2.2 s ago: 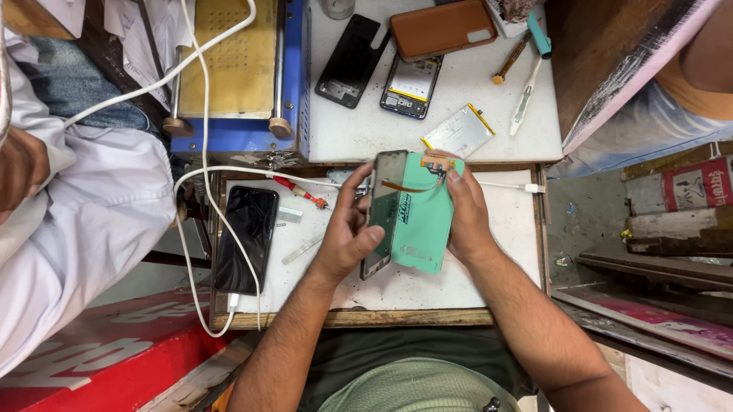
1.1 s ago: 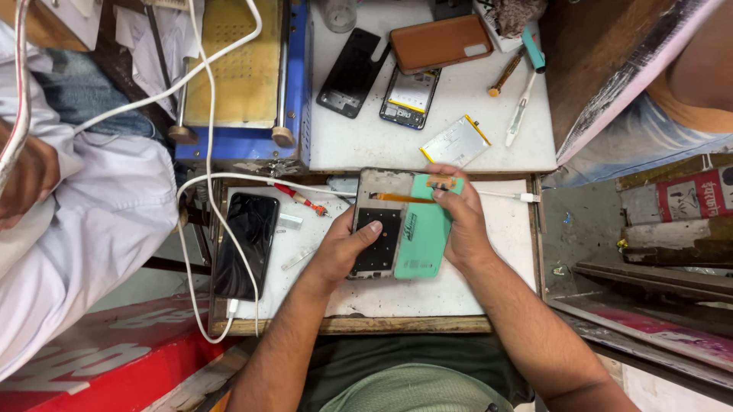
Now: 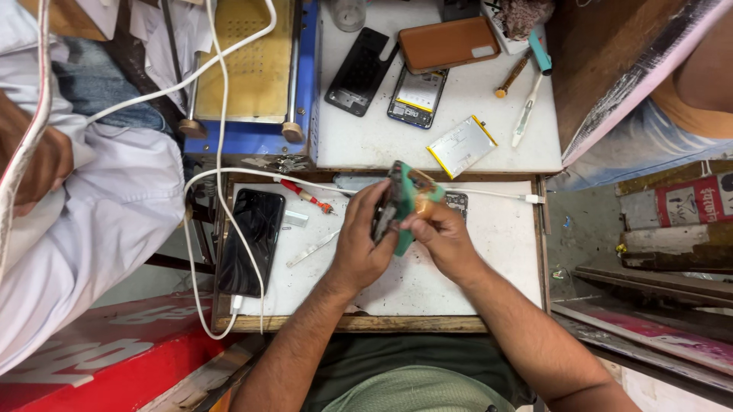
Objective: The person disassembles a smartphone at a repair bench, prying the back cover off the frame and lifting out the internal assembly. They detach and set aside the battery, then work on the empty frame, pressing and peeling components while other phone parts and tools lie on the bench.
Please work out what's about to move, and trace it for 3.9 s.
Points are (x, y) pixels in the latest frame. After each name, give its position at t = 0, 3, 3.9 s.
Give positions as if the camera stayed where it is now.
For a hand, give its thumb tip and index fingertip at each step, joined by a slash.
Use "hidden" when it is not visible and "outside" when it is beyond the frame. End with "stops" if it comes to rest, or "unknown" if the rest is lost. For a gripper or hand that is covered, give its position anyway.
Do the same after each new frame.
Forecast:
left hand: (394, 225)/(385, 180) (350, 198)/(395, 190) (355, 207)/(401, 213)

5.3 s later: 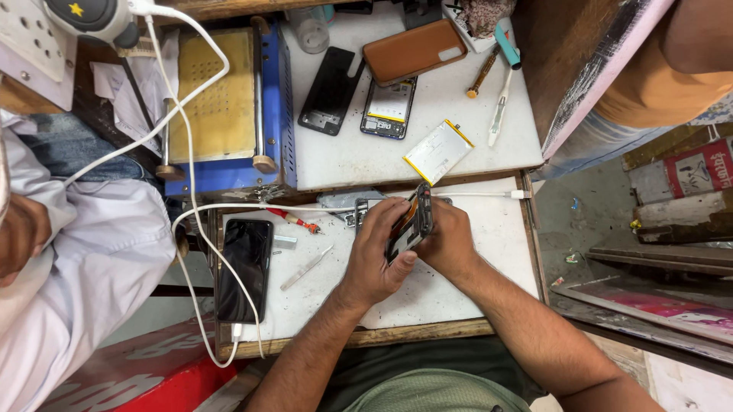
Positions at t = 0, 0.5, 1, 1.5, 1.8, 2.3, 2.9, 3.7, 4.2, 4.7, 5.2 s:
phone internal assembly with orange flex cable: (409, 224) (418, 229) (419, 229) (359, 212) (357, 169) (202, 64) (203, 95) stops
empty phone housing with silver plate: (365, 214) (365, 214) (365, 214) (365, 214) (365, 214) (365, 214) (365, 214) (404, 228) (428, 215) (441, 216) (446, 219)
long white cable: (194, 200) (194, 200) (194, 200) (194, 200) (194, 200) (194, 200) (151, 237) (172, 207) stops
left hand: (414, 255)/(404, 203) (423, 259)/(409, 204) (424, 260)/(412, 207) (335, 209)/(371, 186) (354, 191)/(344, 152) (238, 90)/(205, 71) (165, 311)/(165, 297) (366, 242)/(350, 210) (381, 233)/(376, 204) (408, 234)/(407, 230) (408, 236)/(408, 234)
right hand: (406, 229)/(408, 212) (410, 233)/(411, 217) (411, 230)/(416, 216) (425, 226)/(425, 232) (402, 234)/(414, 244) (384, 305)/(361, 302) (446, 250)/(437, 199) (454, 236)/(458, 186) (428, 223)/(421, 202) (442, 215)/(419, 192) (445, 216)/(425, 198)

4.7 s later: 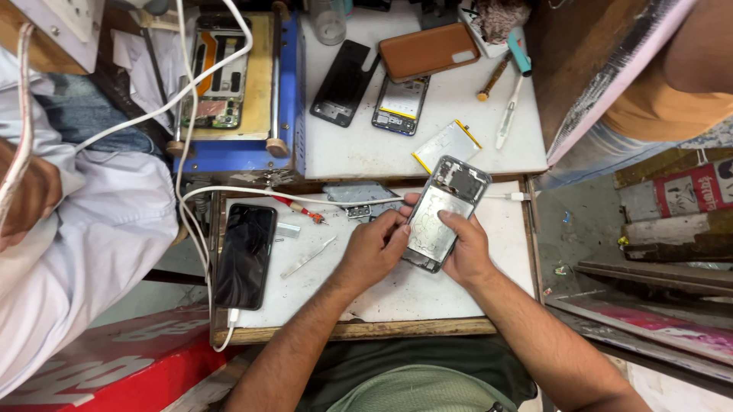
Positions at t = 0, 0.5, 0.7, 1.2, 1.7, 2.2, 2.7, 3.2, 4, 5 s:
empty phone housing with silver plate: (444, 214) (449, 217) (446, 219) (435, 232) (430, 234) (435, 231) (434, 233) (439, 232) (436, 230) (420, 239)
left hand: (408, 231)/(407, 228) (409, 233)/(408, 231) (410, 225)/(400, 221) (411, 214)/(412, 208) (406, 214)/(405, 213) (404, 220)/(406, 206) (402, 227)/(405, 207) (409, 221)/(412, 203) (396, 248)/(398, 207) (399, 209)/(404, 209)
right hand: (444, 214)/(422, 191) (447, 215)/(427, 197) (441, 220)/(418, 204) (433, 235)/(420, 214) (425, 239)/(413, 213) (429, 235)/(415, 205) (429, 234)/(414, 210) (434, 234)/(419, 203) (432, 232)/(414, 206) (417, 243)/(404, 228)

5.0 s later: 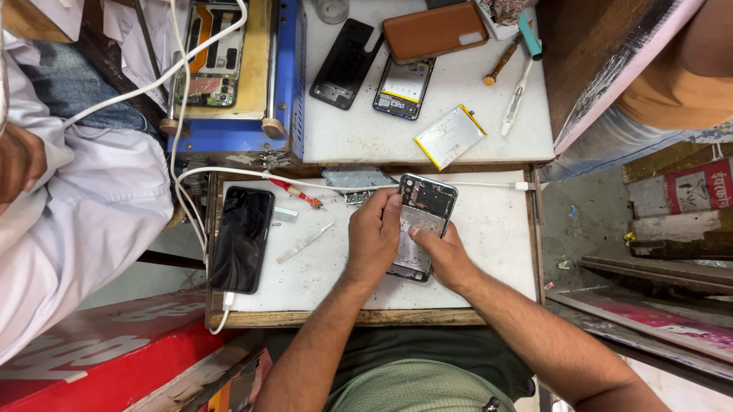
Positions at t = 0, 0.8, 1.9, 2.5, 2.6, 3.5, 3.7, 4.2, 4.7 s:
empty phone housing with silver plate: (419, 228) (422, 228) (414, 231) (440, 212) (445, 212) (450, 215) (455, 211) stops
left hand: (399, 197)/(404, 197) (400, 199)/(403, 193) (385, 188)/(392, 199) (398, 245)/(409, 235) (401, 238)/(408, 236) (410, 225)/(406, 226) (408, 234)/(410, 222) (413, 221)/(406, 231) (404, 241)/(413, 226)
right hand: (416, 231)/(404, 217) (420, 232)/(407, 215) (412, 235)/(397, 216) (442, 208)/(409, 197) (443, 207)/(415, 197) (445, 209)/(421, 201) (454, 205)/(433, 195) (452, 204)/(426, 198) (454, 201)/(425, 197)

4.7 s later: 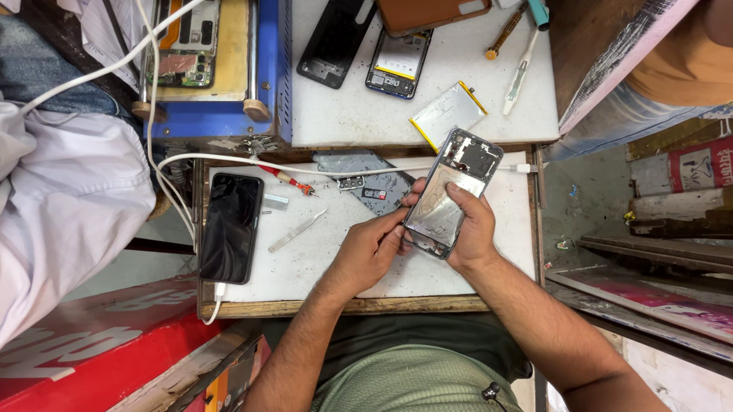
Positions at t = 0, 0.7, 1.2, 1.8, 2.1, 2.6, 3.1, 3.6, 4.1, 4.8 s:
empty phone housing with silver plate: (451, 193) (450, 195) (461, 191) (461, 191) (465, 189) (471, 192) (458, 211) (471, 185) (418, 198) (406, 218)
left hand: (401, 228)/(410, 211) (401, 234)/(411, 209) (401, 225)/(405, 216) (405, 224)/(406, 224) (406, 222)/(408, 222) (394, 230)/(400, 213) (405, 226)/(399, 221) (396, 235)/(393, 239) (350, 208)/(352, 177) (387, 204)/(384, 184)
right hand: (452, 185)/(422, 182) (451, 187)/(426, 181) (460, 186)/(441, 168) (460, 186)/(438, 173) (461, 185)/(436, 176) (467, 192)/(445, 176) (447, 213)/(424, 197) (478, 175)/(447, 163) (416, 217)/(415, 177) (418, 200)/(398, 190)

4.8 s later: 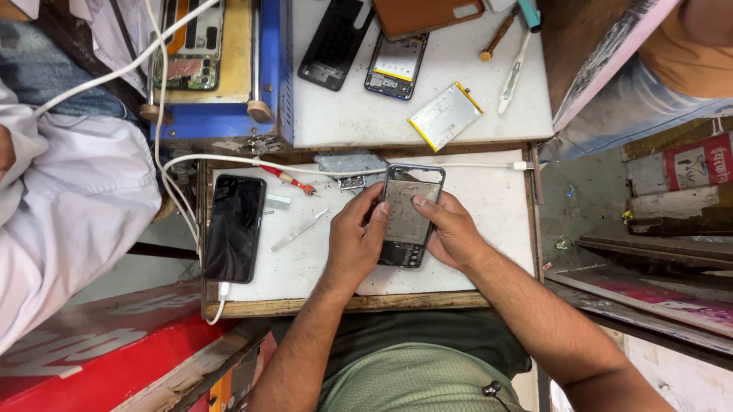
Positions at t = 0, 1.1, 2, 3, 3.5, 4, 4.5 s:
empty phone housing with silver plate: (407, 216) (414, 230) stops
left hand: (387, 203)/(384, 183) (397, 205)/(394, 208) (393, 210)/(394, 193) (404, 195)/(395, 206) (397, 208)/(400, 197) (405, 186)/(395, 202) (399, 198)/(397, 190)
right hand: (418, 199)/(398, 190) (434, 193)/(414, 181) (441, 186)/(423, 172) stops

